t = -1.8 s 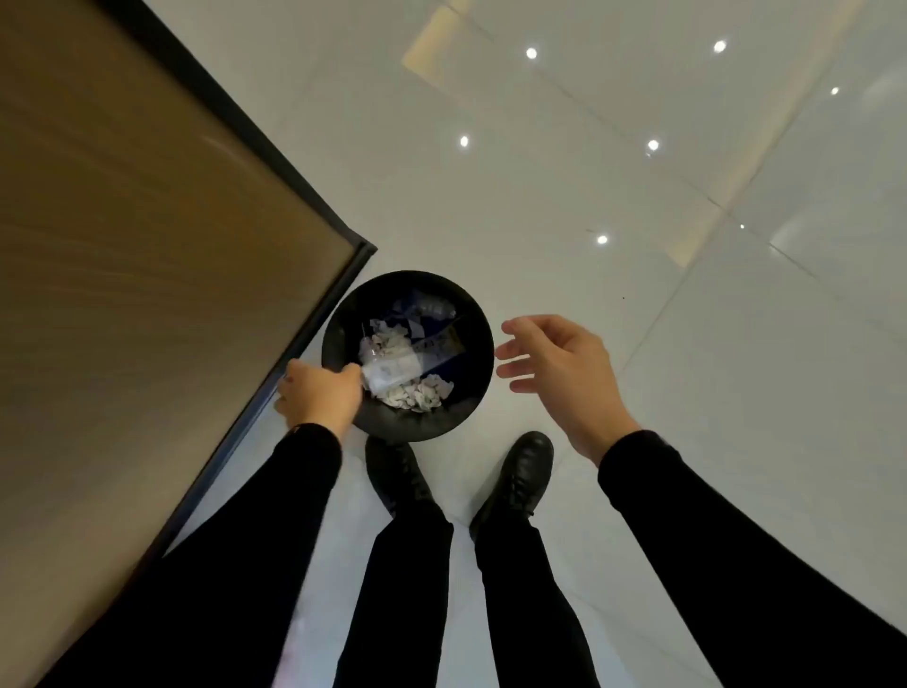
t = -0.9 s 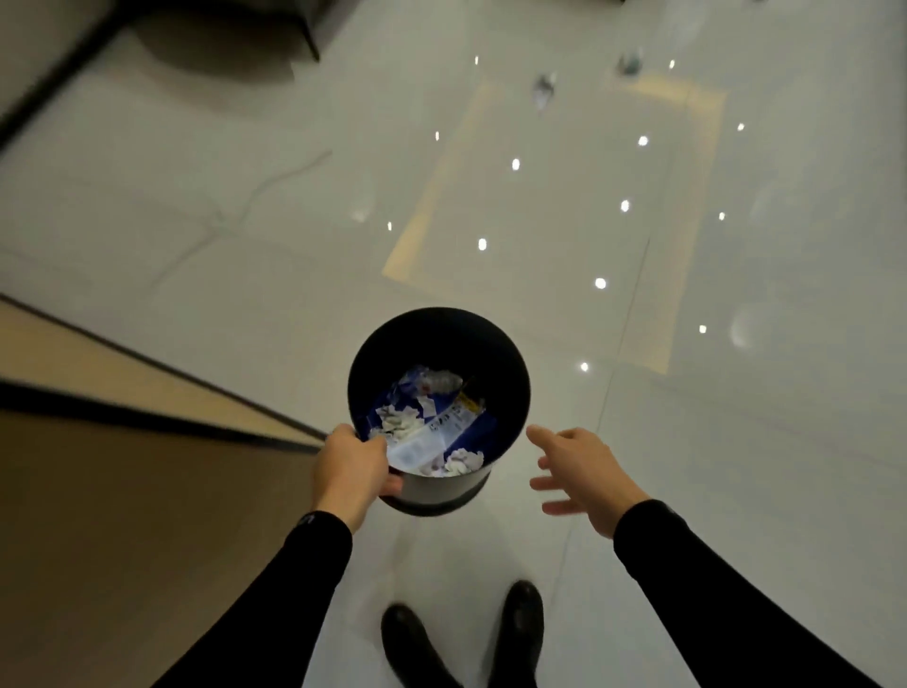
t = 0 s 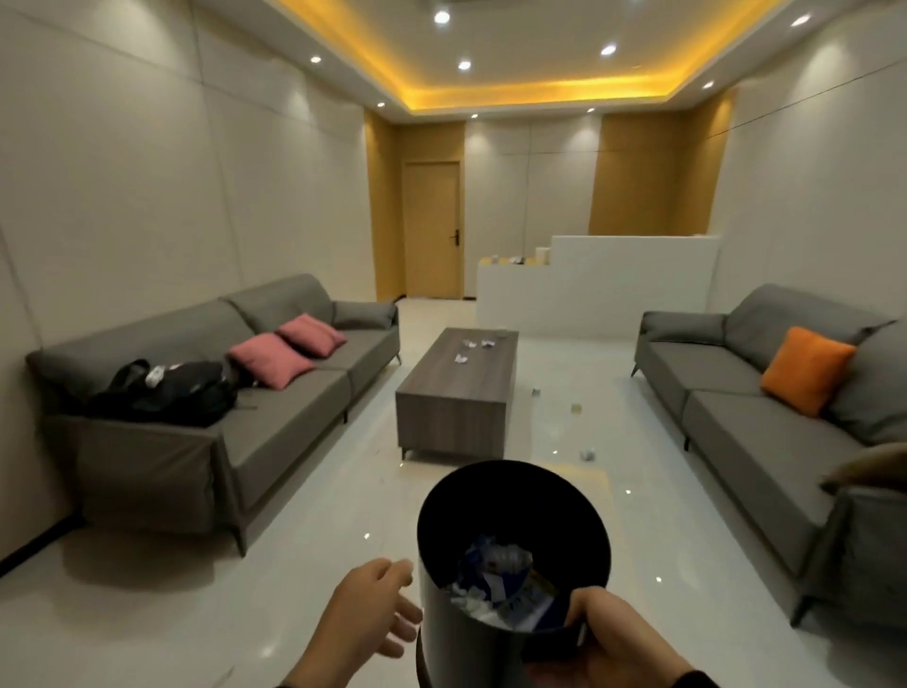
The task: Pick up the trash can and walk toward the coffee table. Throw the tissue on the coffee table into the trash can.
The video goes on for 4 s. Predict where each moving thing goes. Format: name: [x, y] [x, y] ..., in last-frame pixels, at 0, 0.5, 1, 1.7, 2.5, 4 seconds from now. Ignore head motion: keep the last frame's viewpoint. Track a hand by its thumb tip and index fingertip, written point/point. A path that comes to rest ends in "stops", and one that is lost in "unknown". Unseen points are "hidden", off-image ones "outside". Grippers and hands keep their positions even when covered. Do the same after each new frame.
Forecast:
black round trash can: [513, 567] [555, 435] [577, 378] [573, 338] [548, 323] [534, 378]
left hand: [408, 562]/[414, 592] [491, 377]/[497, 376] [528, 340]/[532, 339] [545, 312]/[548, 311] [526, 304]/[527, 302] [524, 360]/[525, 358]
right hand: [559, 636]/[534, 635] [584, 435]/[573, 428] [595, 376]/[586, 371] [586, 335]/[579, 329] [561, 319]/[557, 317] [545, 378]/[541, 377]

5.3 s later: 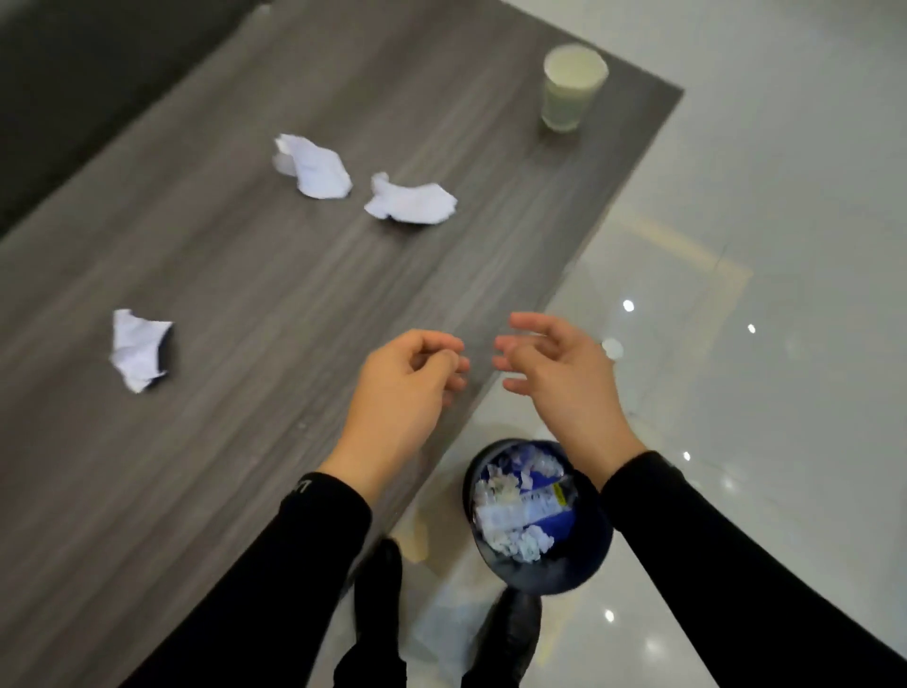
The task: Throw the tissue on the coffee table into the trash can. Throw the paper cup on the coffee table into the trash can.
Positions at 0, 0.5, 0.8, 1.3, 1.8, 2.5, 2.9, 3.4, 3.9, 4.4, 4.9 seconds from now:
crumpled white tissue: [139, 349] [139, 349] [138, 334] [207, 216] [324, 159] [575, 420] [563, 536] [606, 493] hidden hidden hidden
crumpled white tissue: [313, 167] [313, 167] [313, 167] [313, 167] [349, 184] [592, 410] [570, 551] [619, 502] hidden hidden hidden
long crumpled white tissue: [411, 201] [411, 201] [411, 201] [404, 200] [416, 176] [611, 443] [574, 552] [637, 502] hidden hidden hidden
blue and white paper cup: [571, 88] [571, 88] [571, 88] [571, 88] [571, 88] [571, 88] [571, 88] [571, 88] [571, 88] [631, 176] [563, 483]
left hand: [448, 353]/[465, 350] [113, 409]/[110, 396] [168, 368]/[169, 342] [231, 243]/[228, 220] [342, 207]/[346, 182] [587, 462]/[575, 415] [533, 522]/[535, 497] [604, 282]/[608, 266] [590, 118]/[585, 46] [638, 163]/[633, 158] [568, 466]/[570, 463]
right hand: [507, 342]/[506, 320] [235, 333]/[211, 316] [252, 291]/[233, 277] [384, 235]/[380, 203] [412, 176]/[429, 176] [585, 432]/[591, 425] [574, 530]/[602, 520] [688, 299]/[692, 283] [691, 134]/[690, 124] [716, 223]/[714, 211] [689, 447]/[680, 432]

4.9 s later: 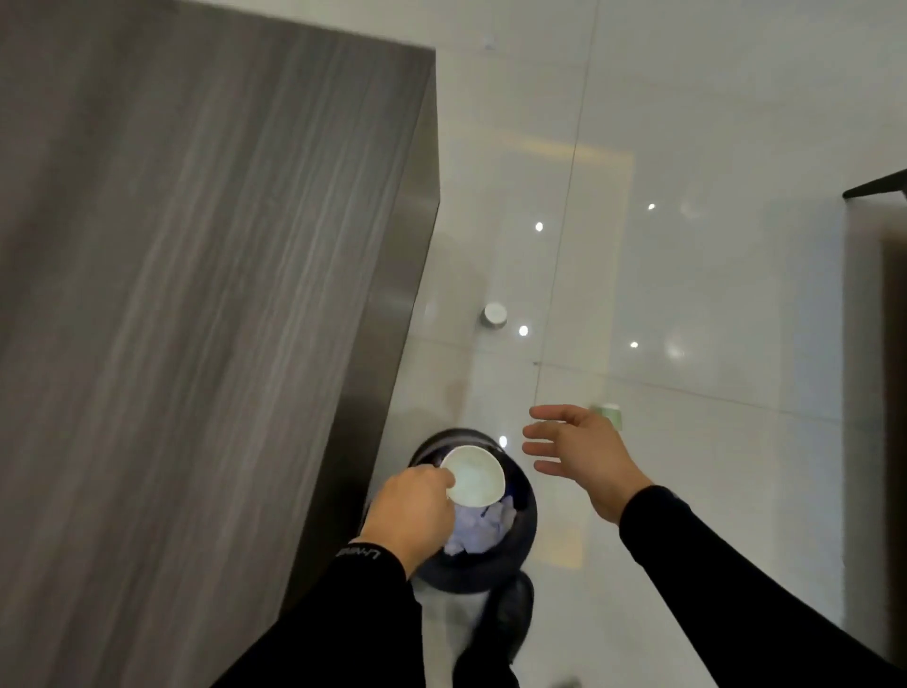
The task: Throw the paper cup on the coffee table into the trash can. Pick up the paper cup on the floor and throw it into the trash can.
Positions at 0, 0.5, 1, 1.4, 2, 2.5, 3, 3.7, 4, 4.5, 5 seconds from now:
blue and white paper cup: [472, 477] [431, 491] stops
blue and white paper cup: outside outside outside outside outside outside outside outside outside outside [442, 590]
left hand: [440, 491]/[448, 479] [427, 589]/[433, 562] outside outside outside outside outside outside outside outside outside
right hand: [536, 432]/[526, 418] [514, 563]/[497, 544] outside outside outside outside outside outside outside outside outside

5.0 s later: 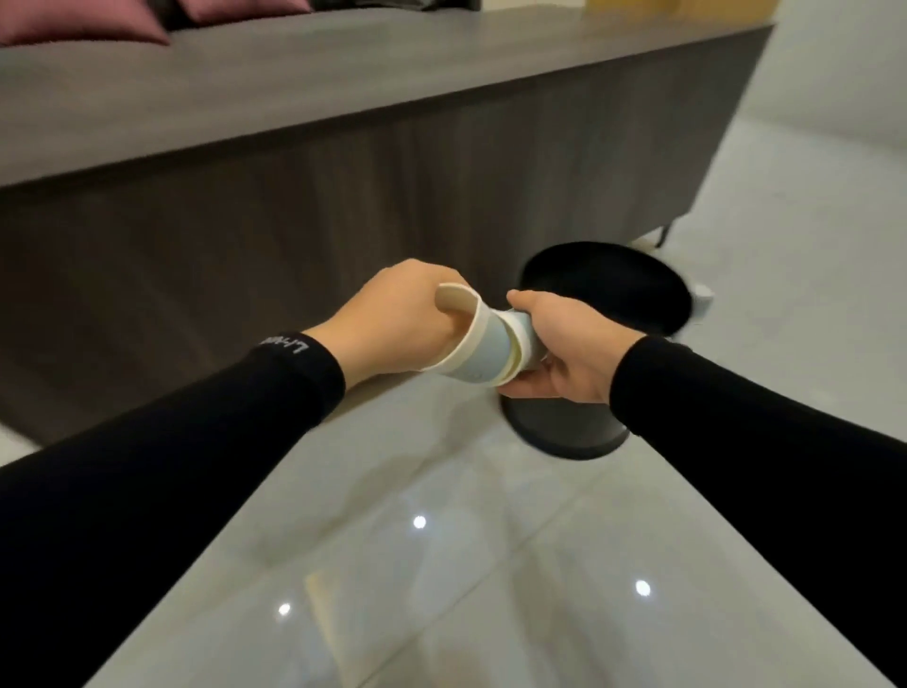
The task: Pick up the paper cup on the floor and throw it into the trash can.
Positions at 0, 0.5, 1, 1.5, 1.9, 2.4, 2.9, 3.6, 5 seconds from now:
black round trash can: [595, 340] [595, 340] [595, 340] [595, 340] [595, 340] [595, 340] [595, 340] [595, 340] outside
blue and white paper cup: [519, 342] [349, 558] [286, 638] [254, 679] stops
blue and white paper cup: [471, 340] outside stops
green and white paper cup: [794, 453] [794, 453] [794, 453] [793, 449] [828, 362] [807, 359] [814, 361] [701, 207] [334, 553]
small white tissue piece: [736, 447] [736, 447] [736, 447] [746, 448] [736, 308] [701, 322] [691, 330] [665, 200] hidden
blue and white paper cup: [699, 299] [699, 299] [699, 299] [699, 299] [698, 295] [691, 315] [651, 302] [608, 258] [347, 628]
left hand: [471, 315]/[481, 317] [658, 241]/[647, 223] [783, 294]/[772, 303] [753, 444]/[731, 429] [745, 302]/[720, 300] [713, 316]/[697, 307] [702, 326]/[688, 319] [668, 195]/[659, 203] unknown
right hand: [502, 299]/[487, 321] [840, 274]/[819, 289] [887, 353]/[881, 365] [779, 423]/[816, 433] [826, 353]/[850, 349] [805, 340]/[810, 354] [819, 338]/[821, 354] [697, 182]/[681, 201] outside

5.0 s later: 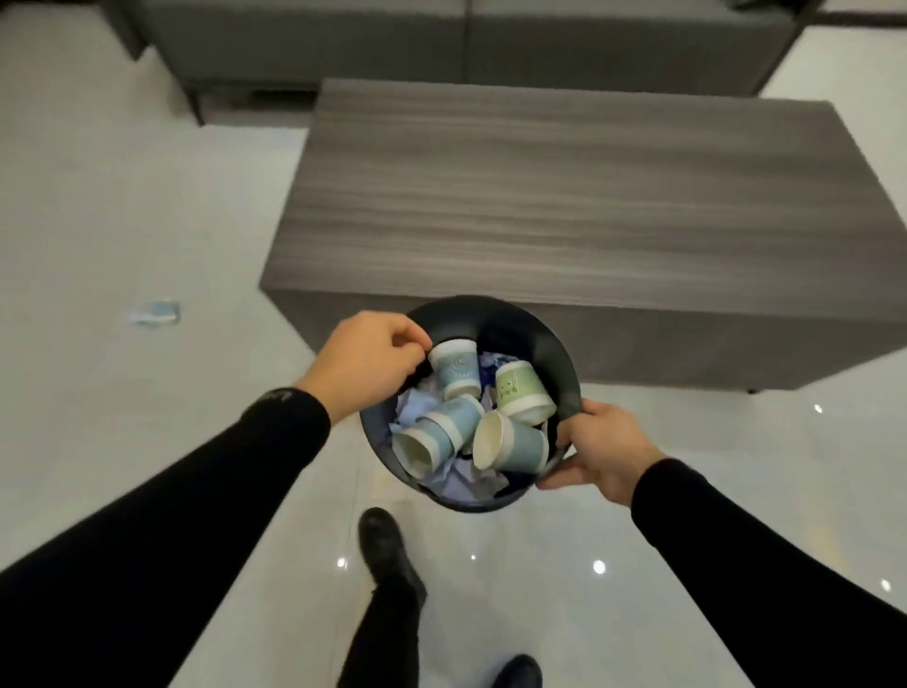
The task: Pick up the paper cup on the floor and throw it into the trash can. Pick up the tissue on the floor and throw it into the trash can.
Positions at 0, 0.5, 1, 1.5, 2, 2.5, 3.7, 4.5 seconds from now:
black round trash can: [471, 403] [232, 435] [99, 366] [136, 326] [163, 304] [177, 333] [179, 370] [179, 370]
crushed blue paper cup: [162, 311] [162, 311] [162, 311] [162, 311] [162, 311] [162, 311] [162, 311] [198, 326]
torn white tissue: [139, 318] [139, 318] [139, 318] [139, 318] [139, 318] [139, 318] [139, 318] [143, 287]
left hand: [419, 348]/[436, 354] [5, 458]/[20, 455] outside outside [53, 230]/[48, 229] [88, 262]/[81, 262] [105, 277]/[115, 278] [130, 285]/[139, 289]
right hand: [563, 444]/[536, 416] [211, 454]/[195, 434] [13, 372]/outside [99, 282]/[105, 271] [112, 287]/[123, 273] [112, 334]/[123, 319] [120, 297]/[139, 300] [163, 308]/[184, 322]

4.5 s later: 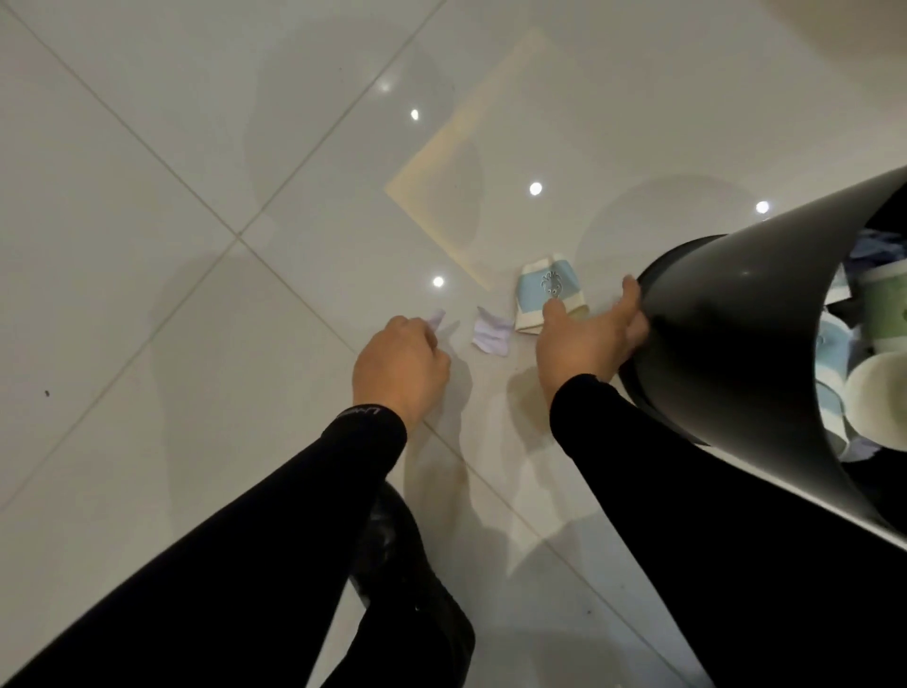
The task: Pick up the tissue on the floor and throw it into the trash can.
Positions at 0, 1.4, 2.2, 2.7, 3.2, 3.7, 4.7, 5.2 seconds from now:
black round trash can: [787, 355] [787, 355] [759, 4] outside outside outside outside outside
crushed blue paper cup: [548, 294] [744, 304] outside outside outside outside hidden hidden
torn white tissue: [434, 323] outside hidden hidden hidden hidden hidden hidden
left hand: [426, 342]/[432, 335] outside unknown
right hand: [557, 304]/[627, 283] outside unknown

